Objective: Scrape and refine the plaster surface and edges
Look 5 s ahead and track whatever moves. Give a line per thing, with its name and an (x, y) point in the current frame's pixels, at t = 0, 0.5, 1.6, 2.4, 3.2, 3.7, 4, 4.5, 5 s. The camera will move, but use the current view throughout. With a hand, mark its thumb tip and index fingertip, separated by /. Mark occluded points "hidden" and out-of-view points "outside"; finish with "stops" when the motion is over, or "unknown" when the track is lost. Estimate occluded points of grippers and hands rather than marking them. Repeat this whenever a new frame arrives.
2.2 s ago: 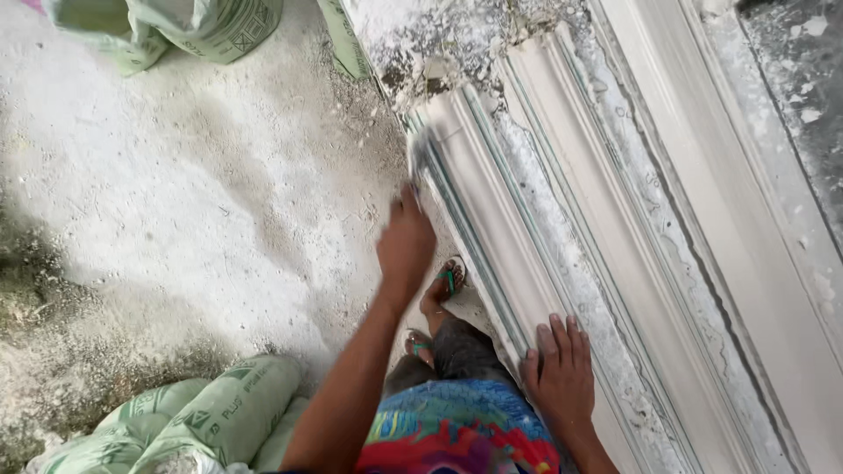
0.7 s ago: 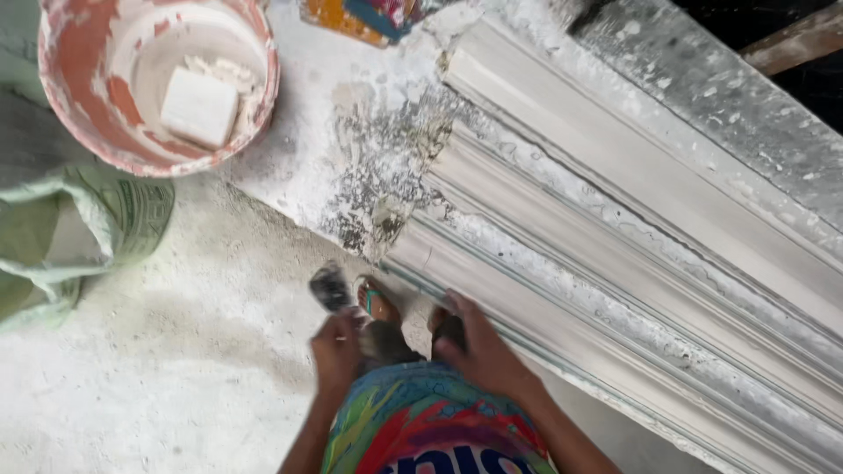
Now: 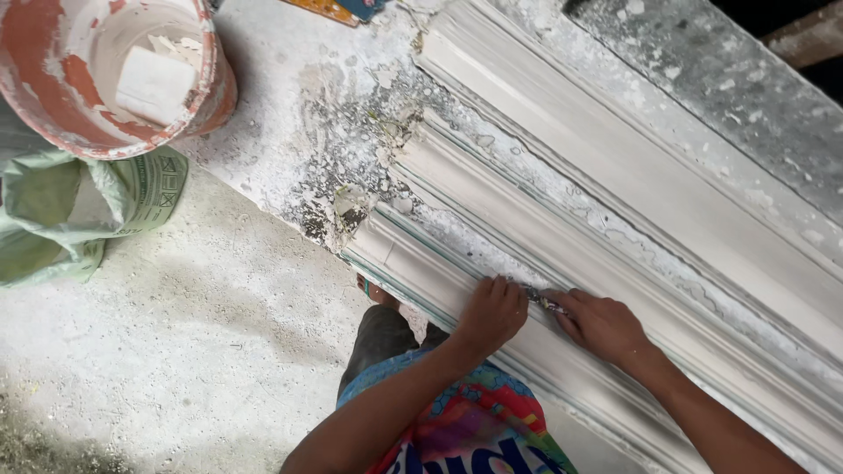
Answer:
metal putty knife with purple handle: (537, 298) (531, 286) (467, 262) (562, 316) (650, 381) (731, 440) outside outside outside
left hand: (516, 297)/(511, 300) (507, 296)/(508, 293) (442, 256)/(455, 245) (542, 296)/(560, 297) (635, 374)/(644, 366) (719, 428)/(729, 418) outside outside outside
right hand: (559, 318)/(547, 299) (554, 303)/(541, 289) (576, 398)/(626, 430) (593, 404)/(643, 450) outside outside outside outside outside

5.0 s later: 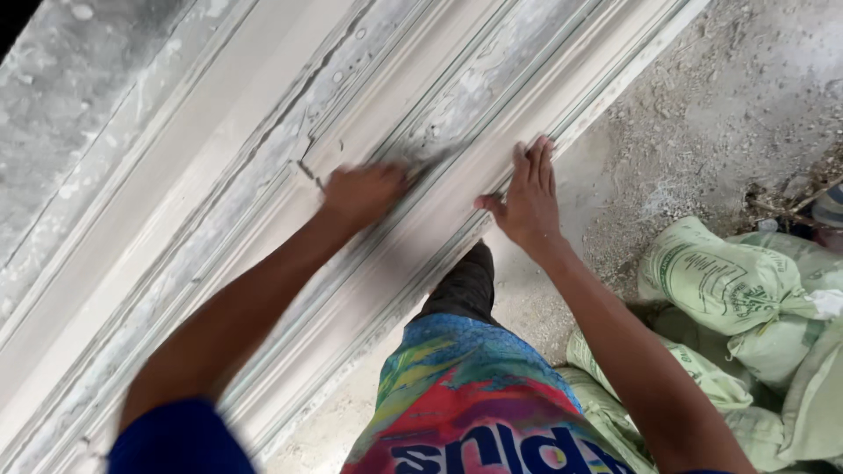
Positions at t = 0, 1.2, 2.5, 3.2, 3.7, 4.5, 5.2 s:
metal putty knife with purple handle: (419, 169) (527, 63) outside (674, 96) (746, 14) outside outside
left hand: (396, 191)/(397, 174) (505, 79)/(497, 61) (784, 1)/outside (680, 137)/(688, 111) (748, 49)/(757, 25) outside outside
right hand: (469, 201)/(518, 146) outside outside outside outside outside outside

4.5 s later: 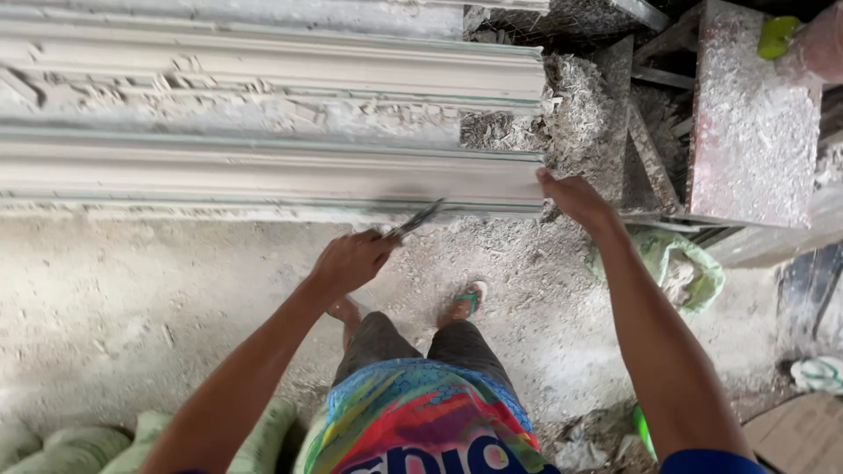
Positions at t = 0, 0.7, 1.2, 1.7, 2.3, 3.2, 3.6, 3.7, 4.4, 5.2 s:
metal putty knife with purple handle: (402, 229) (504, 247) (544, 253) (553, 252) (534, 265) (362, 265) (303, 223) (249, 224) (209, 228) (35, 222)
left hand: (385, 249)/(401, 241) (484, 266)/(501, 257) (517, 283)/(539, 269) (526, 272)/(550, 250) (511, 291)/(528, 270) (391, 292)/(359, 274) (345, 248)/(307, 238) (291, 247)/(256, 239) (248, 237)/(233, 240) (55, 236)/(69, 245)
right hand: (540, 166)/(540, 197) (595, 169)/(566, 171) (605, 236)/(583, 240) (604, 274)/(589, 274) (568, 264)/(563, 262) (544, 237)/(539, 212) (379, 210)/(359, 185) (373, 206)/(354, 183) (370, 205)/(355, 187) (127, 202)/(89, 182)

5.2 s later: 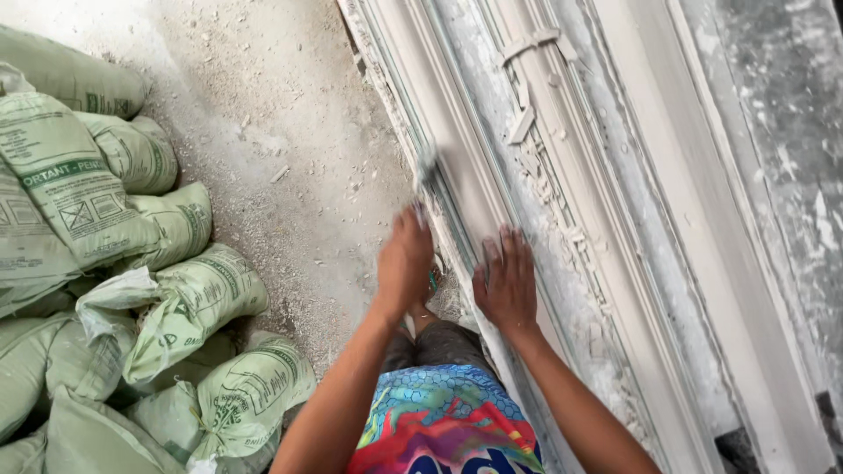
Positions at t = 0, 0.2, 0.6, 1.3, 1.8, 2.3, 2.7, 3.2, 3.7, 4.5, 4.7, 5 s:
metal putty knife with purple handle: (424, 191) (407, 144) (389, 117) (359, 44) outside outside outside outside outside outside outside outside
left hand: (423, 221)/(411, 214) (411, 179)/(395, 168) (392, 153)/(378, 138) (358, 96)/(347, 67) (337, 27)/(325, 28) outside outside outside outside outside outside outside
right hand: (479, 265)/(486, 237) (476, 267)/(484, 237) (442, 199)/(448, 169) (422, 74)/(417, 44) (425, 77)/(419, 49) (420, 75)/(424, 49) outside outside outside outside outside outside

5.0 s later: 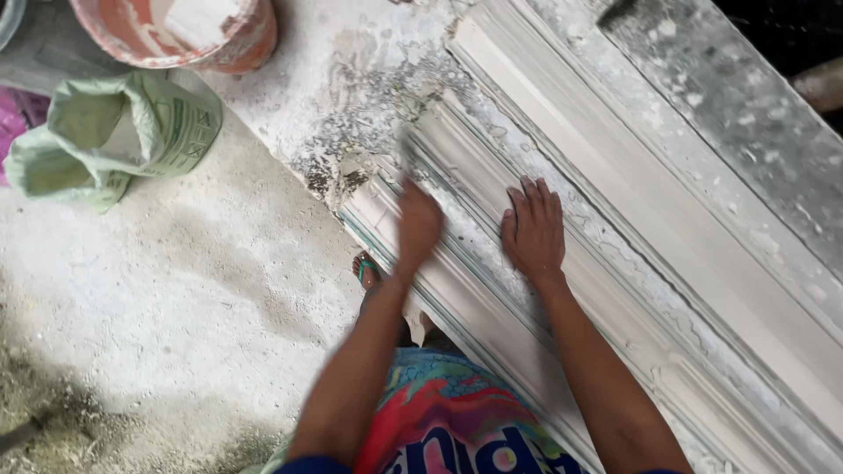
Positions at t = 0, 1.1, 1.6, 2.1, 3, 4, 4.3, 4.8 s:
metal putty knife with purple handle: (408, 165) (587, 346) (561, 322) outside outside outside outside outside
left hand: (427, 203)/(413, 186) (563, 356)/(571, 361) (531, 323)/(538, 322) outside outside outside outside outside
right hand: (508, 211)/(510, 191) (546, 400)/(564, 390) outside outside outside outside outside outside

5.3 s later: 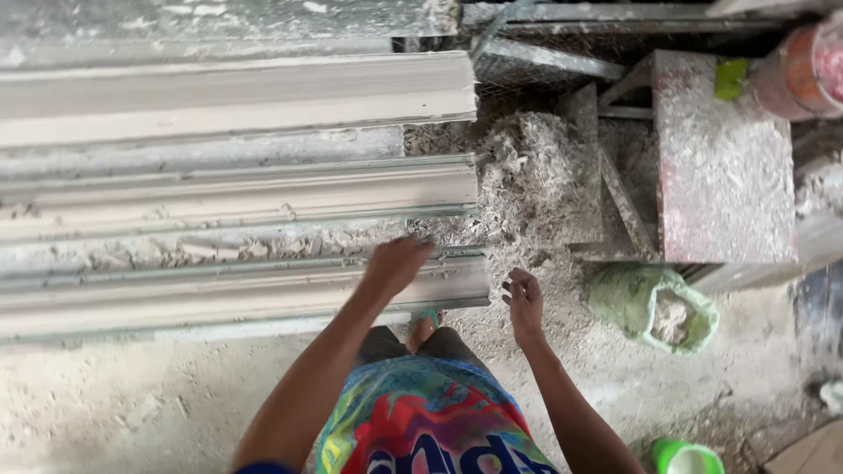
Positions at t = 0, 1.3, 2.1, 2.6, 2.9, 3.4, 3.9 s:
metal putty knife with purple handle: (432, 242) outside outside outside outside outside outside
left hand: (423, 255)/(434, 248) outside outside outside outside outside outside
right hand: (516, 282)/(514, 272) (45, 452)/(71, 444) outside outside outside outside outside

